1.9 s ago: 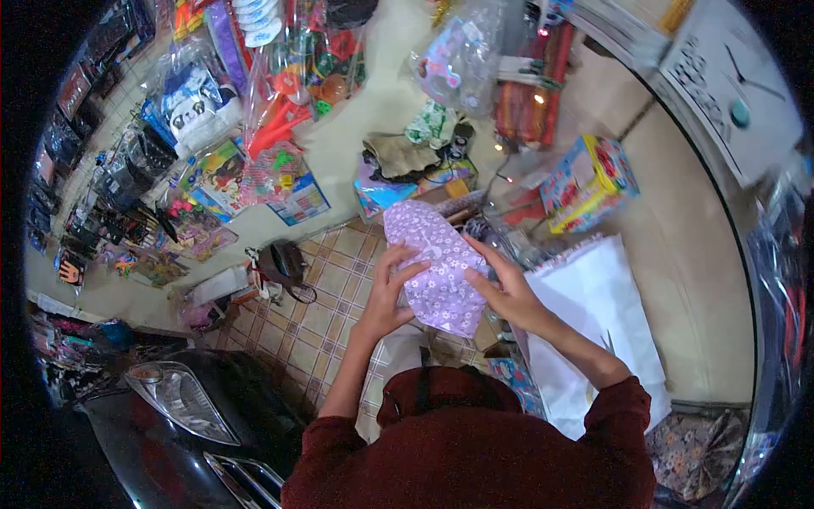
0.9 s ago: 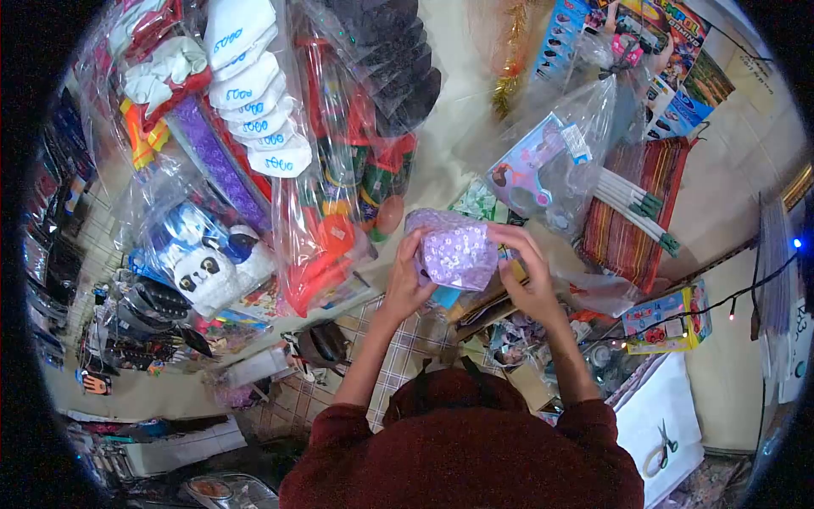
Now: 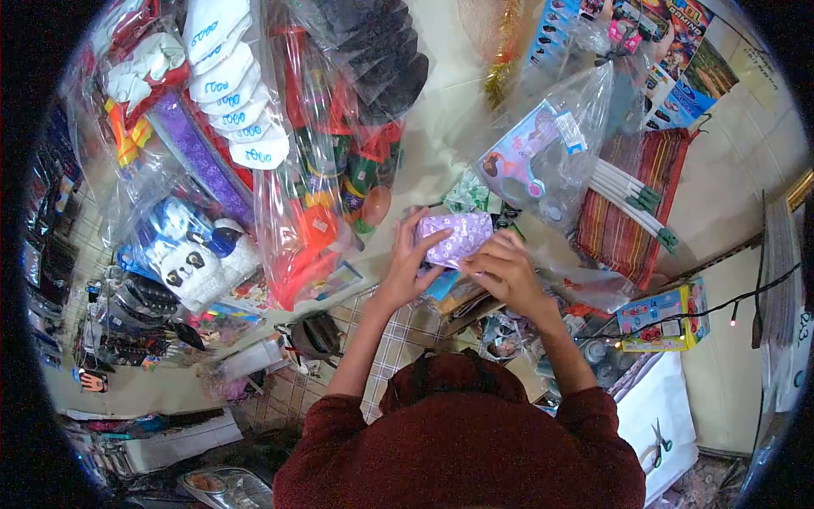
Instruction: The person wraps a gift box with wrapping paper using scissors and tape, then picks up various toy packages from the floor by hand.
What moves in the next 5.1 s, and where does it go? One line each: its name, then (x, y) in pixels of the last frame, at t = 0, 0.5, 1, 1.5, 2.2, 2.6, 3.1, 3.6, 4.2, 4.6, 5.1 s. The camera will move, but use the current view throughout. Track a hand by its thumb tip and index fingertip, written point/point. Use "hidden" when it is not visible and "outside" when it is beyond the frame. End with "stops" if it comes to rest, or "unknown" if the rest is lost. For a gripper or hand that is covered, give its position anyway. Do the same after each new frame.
box wrapped in purple floral paper: (455, 239) (456, 280) (458, 295) (446, 299) (434, 282) (429, 275) (443, 280) (453, 291) (450, 299) (446, 275) (447, 265)
left hand: (441, 266)/(447, 231) (458, 272)/(458, 268) (454, 258)/(453, 257) (447, 261)/(444, 253) (439, 248)/(426, 253) (420, 246)/(408, 252) (429, 254)/(426, 244) (437, 249)/(435, 248) (424, 244)/(423, 248) (428, 249)/(427, 243) (435, 252)/(430, 247)
right hand: (470, 277)/(467, 267) (473, 266)/(472, 258) (474, 242)/(467, 229) (456, 248)/(464, 249) (450, 232)/(450, 231) (456, 253)/(457, 246) (456, 260)/(457, 253) (456, 262)/(457, 251) (447, 263)/(449, 259) (450, 265)/(459, 263) (457, 267)/(464, 254)

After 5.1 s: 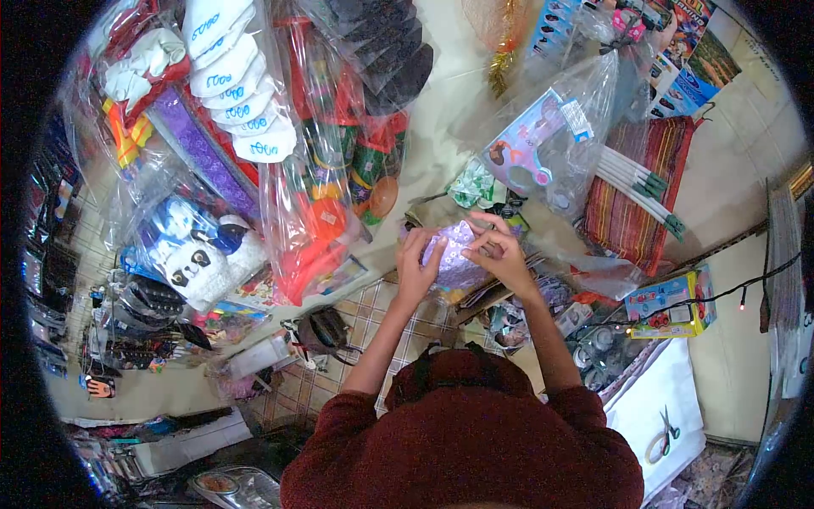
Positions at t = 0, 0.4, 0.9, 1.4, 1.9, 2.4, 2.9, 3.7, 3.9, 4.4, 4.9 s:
box wrapped in purple floral paper: (457, 255) (452, 249) (454, 251) (449, 263) (444, 261) (445, 254) (444, 249) (448, 248) (446, 256) (444, 261) (442, 271)
left hand: (444, 241)/(439, 237) (442, 249)/(438, 245) (445, 252)/(440, 246) (443, 262)/(438, 255) (441, 272)/(438, 263) (441, 264)/(436, 259) (448, 267)/(444, 261) (455, 261)/(451, 255) (452, 256)/(441, 242) (448, 248)/(422, 219) (445, 252)/(433, 219)
right hand: (467, 256)/(473, 243) (455, 260)/(457, 224) (453, 251)/(455, 225) (469, 256)/(462, 238) (467, 254)/(460, 246) (467, 241)/(459, 236) (466, 244)/(467, 242) (460, 274)/(452, 220) (459, 279)/(446, 229) (453, 282)/(446, 251) (454, 287)/(447, 251)

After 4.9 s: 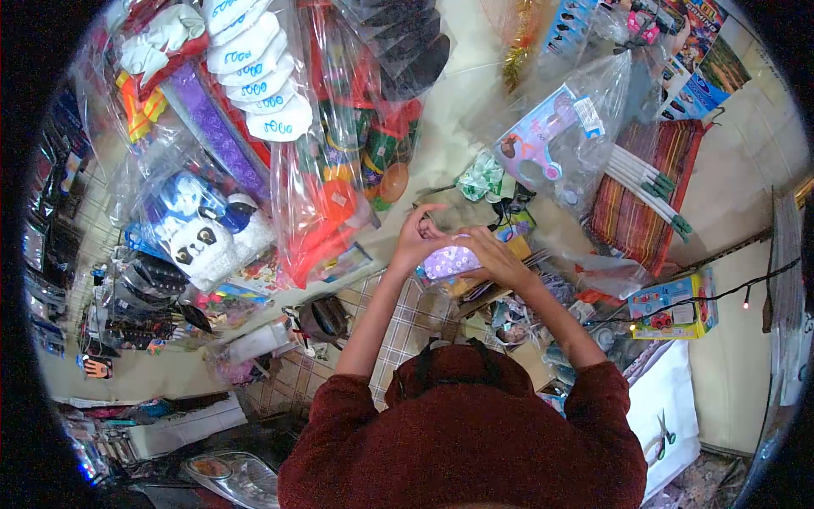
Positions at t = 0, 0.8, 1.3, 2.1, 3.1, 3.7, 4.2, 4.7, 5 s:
box wrapped in purple floral paper: (449, 260) (480, 217) (480, 220) (466, 210) (457, 226) (462, 222) (472, 202) (481, 196) (476, 194)
left hand: (453, 241)/(443, 207) (452, 245)/(448, 226) (458, 242)/(455, 233) (466, 241)/(440, 203) (462, 261)/(443, 214) (462, 243)/(440, 204) (470, 214)/(454, 175) (484, 223)/(464, 173) (480, 216)/(456, 171)
right hand: (461, 276)/(455, 240) (485, 241)/(486, 192) (496, 242)/(481, 201) (479, 252)/(461, 225) (472, 268)/(484, 214) (511, 216)/(512, 174) (479, 177)/(473, 169) (486, 172)/(485, 162) (487, 150)/(483, 140)

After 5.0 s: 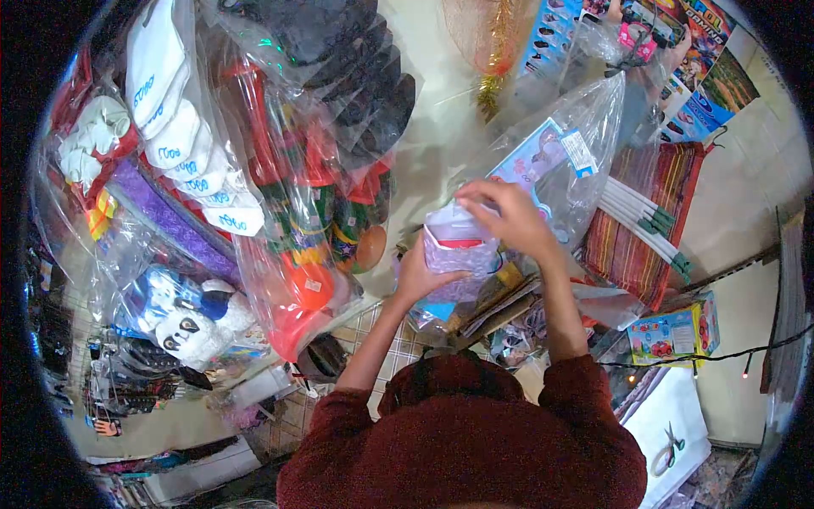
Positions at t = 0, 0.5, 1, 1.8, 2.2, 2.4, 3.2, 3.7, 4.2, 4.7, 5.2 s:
box wrapped in purple floral paper: (459, 255) (446, 278) (454, 282) (441, 278) (438, 279) (438, 279) (442, 278) (438, 278) (437, 270) (443, 267) (457, 246)
left hand: (466, 274)/(436, 224) (427, 244)/(438, 248) (409, 253)/(417, 249) (442, 307)/(416, 259) (443, 303)/(405, 262) (441, 301)/(409, 267) (402, 258)/(424, 252) (400, 252)/(417, 254) (396, 246)/(416, 239) (410, 245)/(415, 245) (425, 264)/(424, 246)
right hand: (468, 210)/(462, 197) (495, 300)/(475, 264) (460, 305)/(474, 255) (452, 311)/(460, 242) (453, 310)/(437, 264) (457, 302)/(438, 265) (458, 301)/(448, 264) (450, 302)/(442, 264) (447, 295)/(441, 258) (452, 294)/(441, 259) (462, 273)/(457, 237)

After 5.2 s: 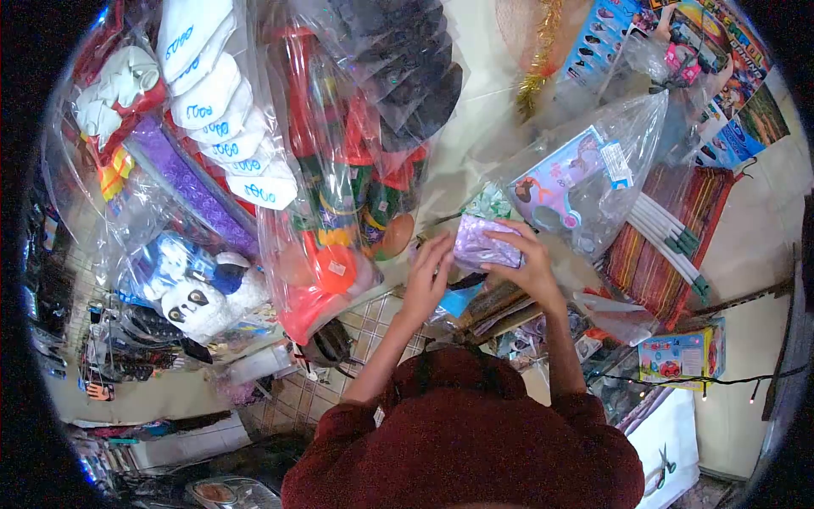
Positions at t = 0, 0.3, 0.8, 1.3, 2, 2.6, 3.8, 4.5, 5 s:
box wrapped in purple floral paper: (487, 243) (491, 251) (503, 281) (515, 340) (503, 453) outside outside (638, 473) (636, 459)
left hand: (452, 258)/(453, 239) (448, 277)/(448, 255) (487, 317)/(468, 266) (486, 373)/(468, 349) (487, 466)/(448, 442) outside outside (606, 498)/(628, 492) (604, 494)/(603, 498)
right hand: (489, 271)/(488, 234) (494, 276)/(495, 240) (504, 308)/(504, 272) (516, 369)/(519, 338) (502, 466)/(513, 445) outside outside (625, 501)/(627, 498) (616, 497)/(617, 493)

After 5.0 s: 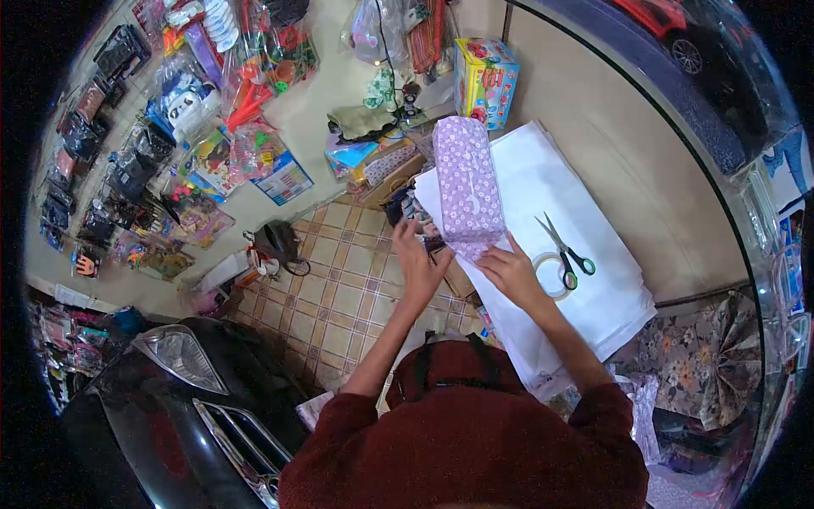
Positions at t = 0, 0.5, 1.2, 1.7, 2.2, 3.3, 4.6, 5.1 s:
left hand: (452, 252)/(424, 219) (468, 270)/(465, 257) (469, 260)/(461, 258) (465, 257)/(460, 255) (469, 258)/(459, 259) (463, 262)/(468, 256) (463, 241)/(461, 222) (457, 242)/(463, 224)
right hand: (482, 271)/(481, 264) (482, 264)/(484, 260) (484, 256)/(490, 254) (483, 264)/(482, 258) (487, 264)/(482, 257) (489, 261)/(484, 255) (483, 240)/(484, 232) (478, 244)/(473, 213)

